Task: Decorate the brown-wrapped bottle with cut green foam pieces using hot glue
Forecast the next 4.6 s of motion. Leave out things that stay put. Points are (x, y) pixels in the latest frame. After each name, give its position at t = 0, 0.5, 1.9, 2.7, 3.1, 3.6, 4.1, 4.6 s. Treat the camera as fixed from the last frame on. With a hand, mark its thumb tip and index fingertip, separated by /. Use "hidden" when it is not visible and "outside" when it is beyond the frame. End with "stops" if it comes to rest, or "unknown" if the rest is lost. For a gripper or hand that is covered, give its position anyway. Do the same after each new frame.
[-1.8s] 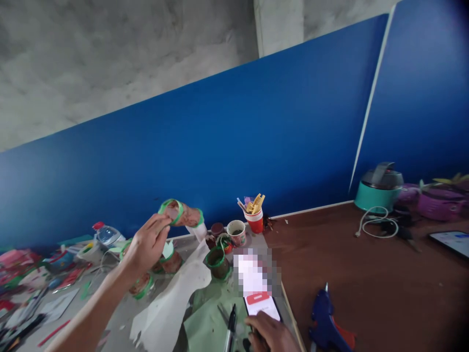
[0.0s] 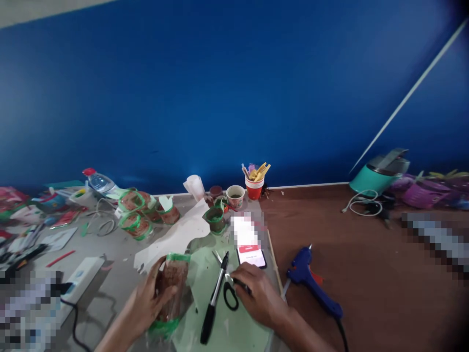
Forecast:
thick black and silver marker: (218, 287) (218, 287) (242, 294) (235, 280) (232, 288) (237, 295) (258, 260) (274, 233)
black marker cap: (207, 325) (207, 325) hidden (209, 286) (205, 278) (221, 292) (250, 250) (272, 220)
left hand: (170, 280)/(164, 258) (163, 287)/(153, 262) unknown
right hand: (237, 284)/(229, 280) (237, 288)/(229, 287) (249, 290)/(238, 297) (233, 293)/(221, 276) (231, 299)/(221, 294) (236, 307)/(228, 311) (238, 316)/(220, 286) (271, 246)/(269, 237)

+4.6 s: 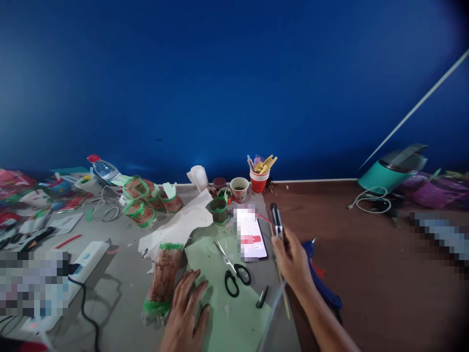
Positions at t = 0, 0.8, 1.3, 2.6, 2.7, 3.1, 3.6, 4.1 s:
thick black and silver marker: (278, 225) (267, 244) stops
slim pen with black grip: hidden hidden hidden hidden hidden (266, 276) (251, 264) (255, 258)
black-handled scissors: (232, 269) (234, 265) (231, 259) (232, 265) stops
light green sheet: (226, 301) (229, 301) (225, 300) (220, 302) (220, 302) (236, 300) (232, 307) (230, 307)
left hand: (200, 303)/(207, 284) (217, 297)/(225, 284) (202, 306)/(207, 286) unknown
right hand: (273, 238)/(272, 229) (240, 272)/(232, 268) (232, 284)/(226, 280) (230, 302)/(222, 286) (226, 319)/(216, 293) (250, 269)/(242, 263) (244, 266)/(239, 250) (249, 260)/(244, 244)

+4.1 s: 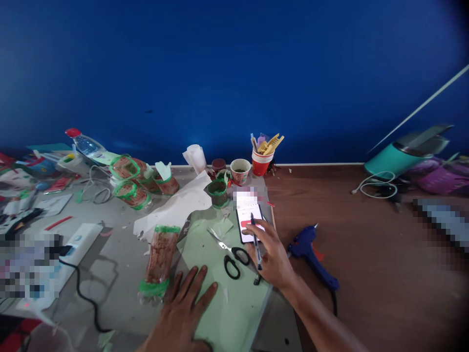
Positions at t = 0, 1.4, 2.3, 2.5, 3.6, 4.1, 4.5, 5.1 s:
slim pen with black grip: (256, 242) (240, 259) (240, 256) (240, 256) (246, 269) (230, 276) (251, 249) (239, 262)
left hand: (209, 351)/(217, 285) (212, 296)/(218, 273) (213, 313)/(223, 290) (211, 302)/(215, 274) (209, 308)/(213, 278) (207, 306)/(213, 278) (208, 302)/(213, 276) (203, 327)/(217, 299)
right hand: (249, 243)/(245, 228) (244, 261)/(226, 245) (241, 256)/(230, 244) (243, 257)/(230, 244) (240, 264)/(224, 246) (230, 272)/(216, 257) (244, 251)/(236, 235) (236, 267)/(223, 250)

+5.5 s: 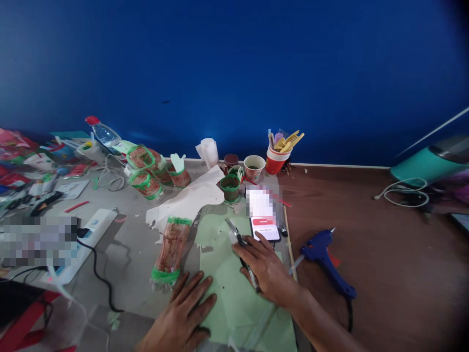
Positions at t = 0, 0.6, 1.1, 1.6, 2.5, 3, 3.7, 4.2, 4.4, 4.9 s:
slim pen with black grip: (247, 261) (240, 262) (238, 265) (241, 261) (269, 248) (271, 246) (249, 255) (242, 262) (249, 257) (254, 256)
black-handled scissors: (240, 241) (229, 238) (228, 236) (215, 223) stops
light green sheet: (237, 279) (232, 278) (229, 279) (229, 278) (230, 276) (231, 274) (231, 274) (229, 277) stops
left hand: (205, 322)/(217, 298) (208, 329)/(223, 297) (198, 329)/(210, 299) (194, 334)/(206, 308) (193, 298)/(214, 287) (220, 304)/(226, 275) (207, 328)/(221, 323) outside/(225, 325) outside/(230, 311) (196, 349)/(215, 317)
right hand: (246, 267)/(232, 249) (238, 265)/(223, 251) (238, 270)/(221, 251) (239, 265)/(224, 248) (258, 248)/(253, 230) (259, 247)/(255, 229) (247, 264)/(234, 243) (246, 266)/(226, 250) (245, 260)/(232, 243) (247, 257)/(238, 241)

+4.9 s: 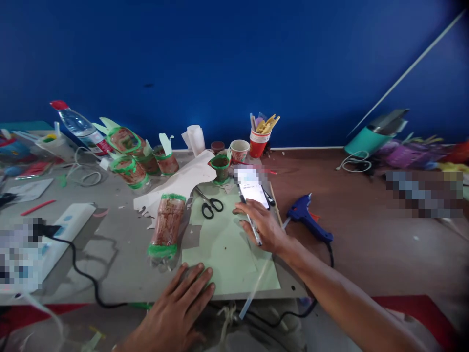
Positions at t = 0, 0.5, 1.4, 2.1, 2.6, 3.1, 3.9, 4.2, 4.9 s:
slim pen with black grip: (250, 218) (250, 232) (278, 220) (281, 221) (253, 256) (238, 238) (234, 264) (237, 250) (237, 265)
left hand: (201, 327)/(218, 289) (207, 316)/(224, 282) (207, 296)/(224, 282) (206, 299)/(223, 282) (211, 308)/(221, 289) (211, 308)/(220, 290) (213, 307)/(225, 277) (212, 309)/(223, 280) (211, 307)/(215, 289)
right hand: (244, 222)/(234, 207) (245, 233)/(233, 221) (273, 217)/(264, 203) (274, 216)/(267, 203) (247, 259)/(234, 239) (234, 251)/(224, 230) (226, 268)/(214, 243) (234, 252)/(220, 240) (223, 261)/(214, 259)

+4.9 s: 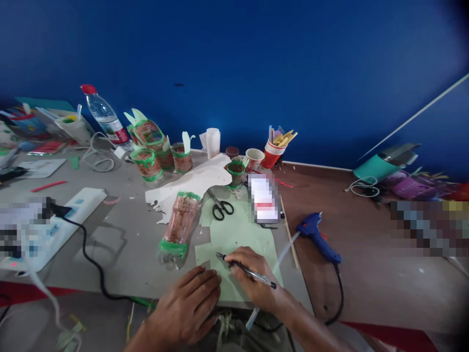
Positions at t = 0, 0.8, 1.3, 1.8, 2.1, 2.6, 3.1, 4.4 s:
right hand: (234, 265)/(225, 263) (232, 269)/(224, 268) (232, 269)/(223, 269) (231, 269)/(223, 267) (232, 268)/(224, 268) (233, 272)/(225, 274) (233, 274)/(227, 279) (237, 264)/(230, 265)

